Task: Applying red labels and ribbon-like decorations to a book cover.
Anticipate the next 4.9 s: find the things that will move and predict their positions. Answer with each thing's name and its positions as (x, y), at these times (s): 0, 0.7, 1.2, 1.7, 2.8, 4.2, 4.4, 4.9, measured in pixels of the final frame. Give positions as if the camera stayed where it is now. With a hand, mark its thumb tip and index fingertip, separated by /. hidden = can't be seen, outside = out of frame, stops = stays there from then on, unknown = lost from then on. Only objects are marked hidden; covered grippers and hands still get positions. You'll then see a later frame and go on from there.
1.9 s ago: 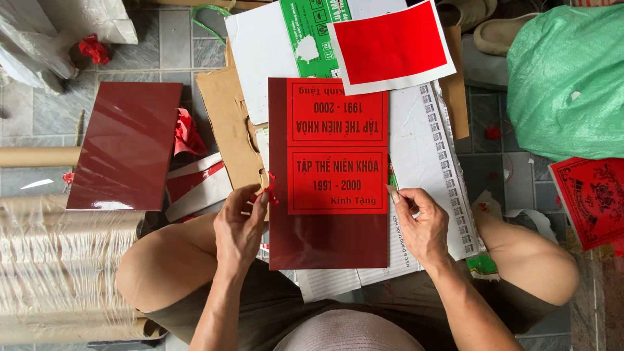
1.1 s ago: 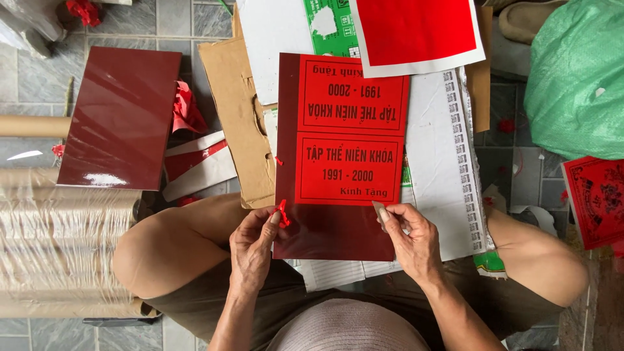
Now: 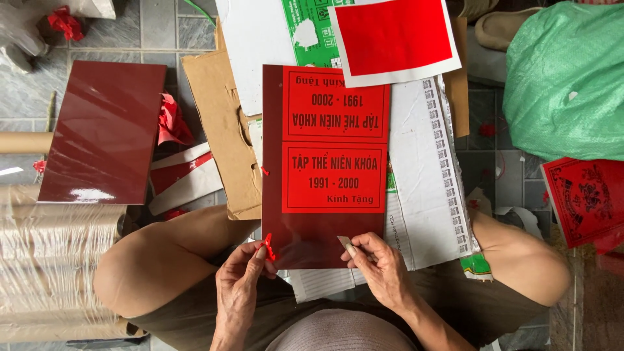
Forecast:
crumpled red vinyl scrap: (269, 248) (264, 257) (254, 259) (214, 262) (287, 255) (330, 258) (332, 264) (327, 272)
small metal cutter blade: (346, 244) (388, 214) (383, 212) (384, 208) (398, 188) (395, 195) stops
left hand: (260, 251)/(268, 246) (251, 258)/(263, 246) (239, 261)/(245, 249) (195, 277)/(215, 252) (258, 253)/(292, 254) (322, 264)/(327, 247) (324, 268)/(333, 253) (317, 262)/(342, 258)
right hand: (351, 251)/(348, 248) (390, 221)/(389, 216) (387, 223)/(385, 220) (390, 212)/(392, 209) (402, 196)/(406, 189) (346, 250)/(340, 236) (340, 257)/(335, 249) (341, 268)/(340, 263)

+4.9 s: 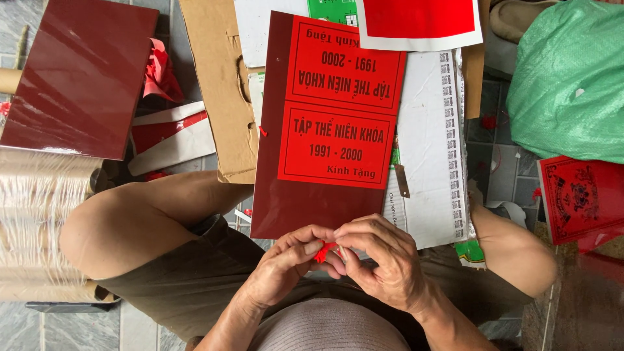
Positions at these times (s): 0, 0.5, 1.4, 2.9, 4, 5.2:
crumpled red vinyl scrap: (325, 252) (332, 235) (331, 240) (335, 239) (339, 261) (336, 245)
left hand: (315, 240)/(340, 239) (300, 230)/(321, 233) (313, 236)/(323, 238) (318, 236)/(327, 236) (320, 239)/(336, 257) (289, 238)/(315, 226)
right hand: (340, 248)/(341, 242) (351, 247)/(346, 247) (353, 239)/(344, 238) (354, 238)/(349, 234) (332, 269)/(337, 244) (338, 261)/(341, 242)

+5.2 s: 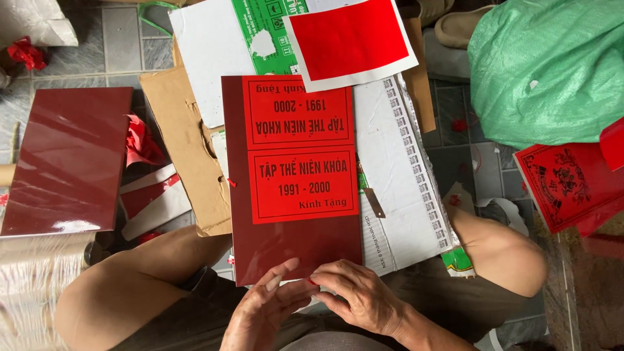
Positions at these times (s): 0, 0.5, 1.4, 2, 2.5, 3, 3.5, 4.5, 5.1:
crumpled red vinyl scrap: (314, 281) (345, 263) (398, 234) (410, 217) (401, 225) (403, 219) (374, 231) (494, 195) (432, 208)
tiny red vinyl sliver: (232, 182) (232, 182) hidden hidden hidden hidden (235, 251) hidden hidden
left hand: (264, 284)/(295, 263) (303, 309)/(296, 260) (237, 189)/(225, 185) (236, 211)/(233, 205) (253, 259)/(250, 253) (227, 267)/(229, 264) (224, 259)/(234, 257) (209, 253)/(211, 242) (229, 271)/(222, 253)
right hand: (319, 297)/(317, 278) (323, 285)/(320, 277) (397, 240)/(395, 228) (411, 221)/(405, 211) (405, 221)/(399, 210) (392, 218)/(389, 205) (374, 224)/(365, 219) (497, 189)/(489, 197) (408, 219)/(404, 203)

